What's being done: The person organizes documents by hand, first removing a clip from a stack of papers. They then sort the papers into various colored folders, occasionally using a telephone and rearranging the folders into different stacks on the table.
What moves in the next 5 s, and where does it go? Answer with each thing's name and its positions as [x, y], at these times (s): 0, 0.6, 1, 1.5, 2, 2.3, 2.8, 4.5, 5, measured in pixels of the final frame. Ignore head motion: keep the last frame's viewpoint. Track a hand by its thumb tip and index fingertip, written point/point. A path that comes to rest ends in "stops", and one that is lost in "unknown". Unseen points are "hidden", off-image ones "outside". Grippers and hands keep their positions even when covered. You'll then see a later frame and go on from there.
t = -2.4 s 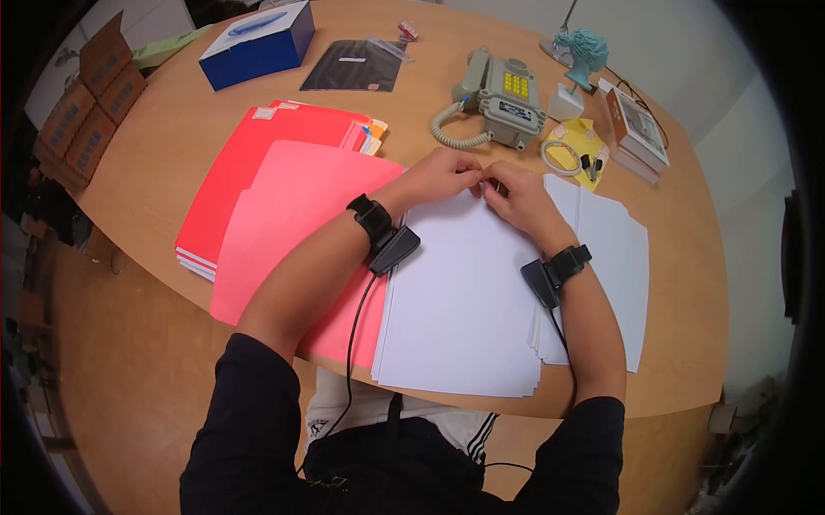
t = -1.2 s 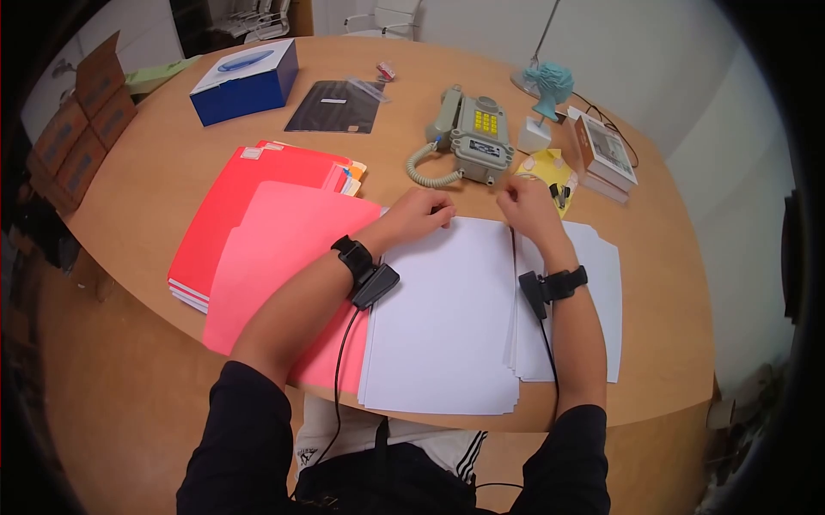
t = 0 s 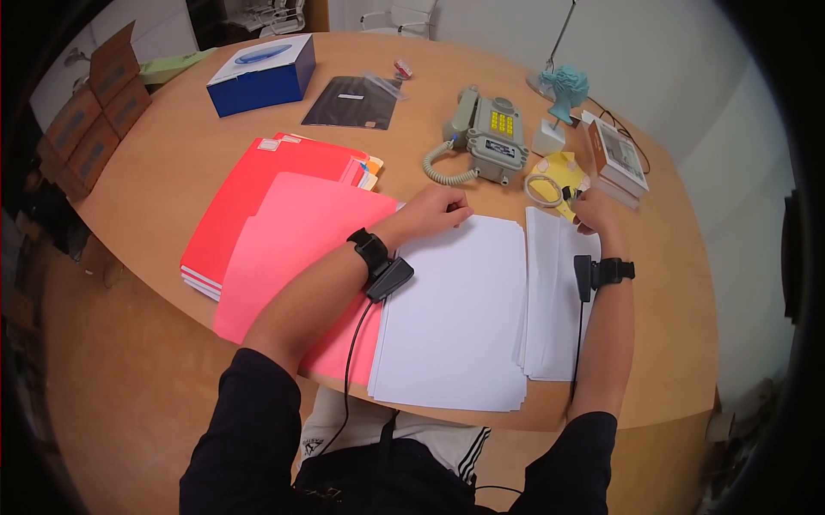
stack of white papers: [454, 309] [454, 309] [454, 309] [454, 309] [454, 309] [454, 313] [460, 352] [455, 300] [453, 302]
left hand: [468, 212]/[461, 217] [469, 213]/[463, 217] [481, 234]/[480, 223] [443, 237]/[423, 200] [430, 239]/[415, 205] [431, 230]/[417, 203] [488, 211]/[483, 186] [429, 223]/[418, 208] [426, 225]/[414, 212]
right hand: [580, 204]/[579, 211] [541, 305]/[564, 267] [541, 311]/[557, 274] [548, 307]/[561, 274] [538, 317]/[539, 291] [514, 343]/[508, 320] [511, 342]/[505, 319] unknown

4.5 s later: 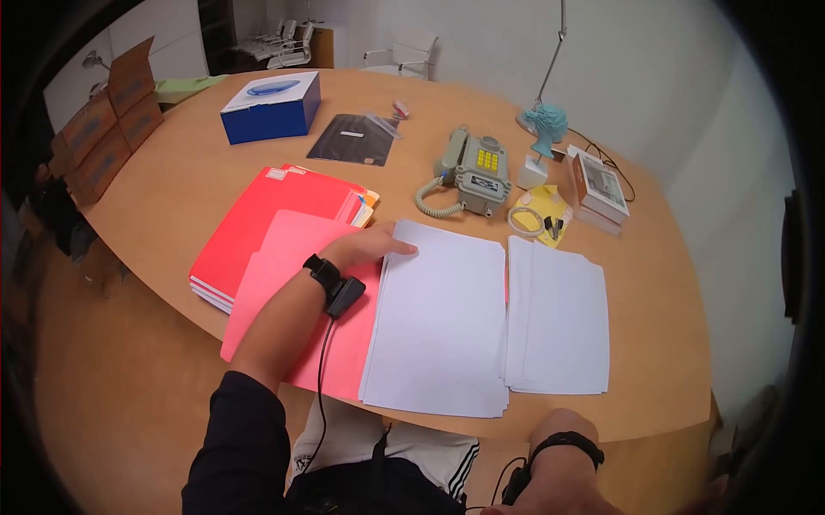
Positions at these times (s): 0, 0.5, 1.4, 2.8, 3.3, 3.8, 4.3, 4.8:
left hand: [417, 249]/[409, 237] [415, 251]/[406, 240] [416, 250]/[411, 241] [416, 251]/[408, 243] [417, 250]/[406, 241] [422, 237]/[425, 226] stops

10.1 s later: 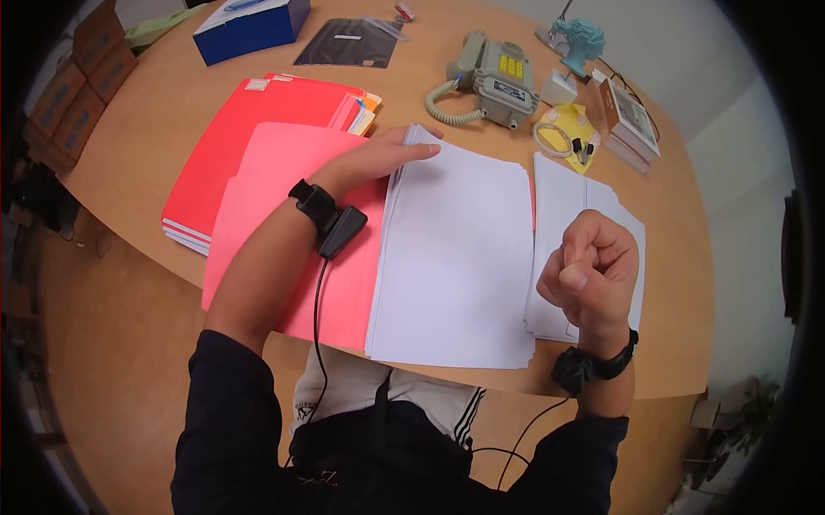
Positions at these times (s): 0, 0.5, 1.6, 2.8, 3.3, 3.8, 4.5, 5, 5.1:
right hand: [560, 269]/[562, 261] [578, 282]/[558, 260] [576, 224]/[545, 216] [443, 513]/[427, 479] [427, 450]/[373, 421] [467, 465]/[469, 432] outside outside outside

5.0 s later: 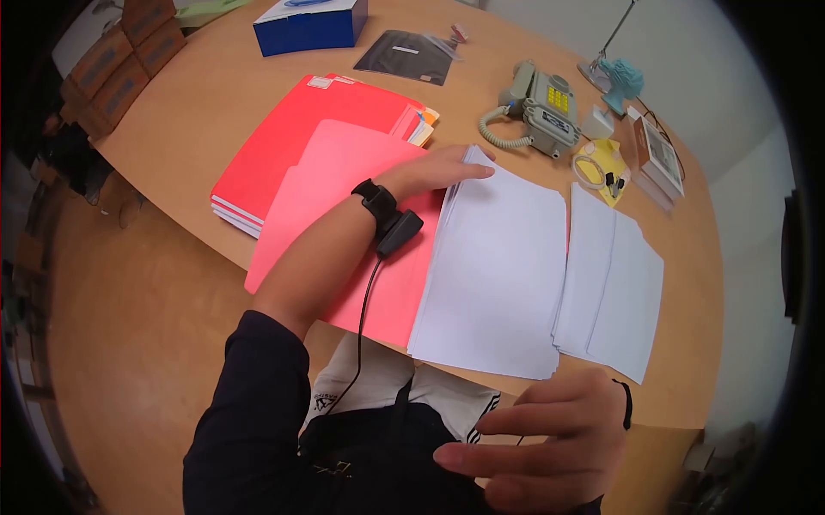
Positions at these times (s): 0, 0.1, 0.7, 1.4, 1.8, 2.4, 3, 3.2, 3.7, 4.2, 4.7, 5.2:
white paper sheet: [627, 294] [627, 294] [627, 294] [627, 294] [627, 294] [627, 294] [637, 291] [632, 287] [583, 273] [549, 261] [549, 259] [529, 260]
right hand: [509, 488]/outside [512, 483]/[494, 478] [579, 490]/outside outside/[583, 443] [570, 384]/[558, 318] [595, 270]/[615, 262] [612, 283]/[622, 252] [618, 275]/[621, 248] [569, 300]/[556, 275] [580, 279]/[580, 243] [588, 269]/[589, 248] [577, 276]/[569, 268]

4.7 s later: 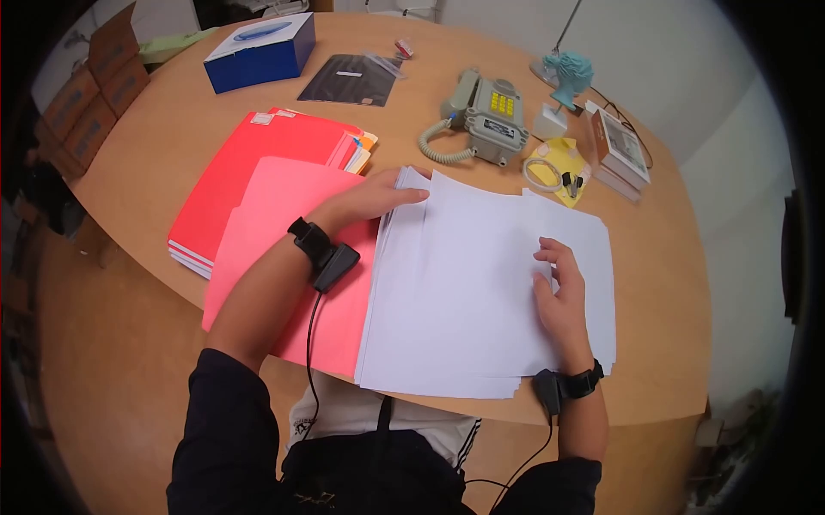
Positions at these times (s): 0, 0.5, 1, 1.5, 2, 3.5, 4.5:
white paper sheet: [485, 278] [484, 284] [489, 297] [466, 287] [463, 289] [458, 289] [433, 306]
white paper sheet: [581, 279] [581, 279] [581, 279] [581, 279] [581, 279] [581, 279] [582, 261]
right hand: [541, 279]/[540, 257] [528, 289]/[518, 281] [520, 290]/[510, 277] [534, 281]/[535, 259] [520, 288]/[532, 254] [521, 283]/[529, 268] [631, 229]/[634, 247]

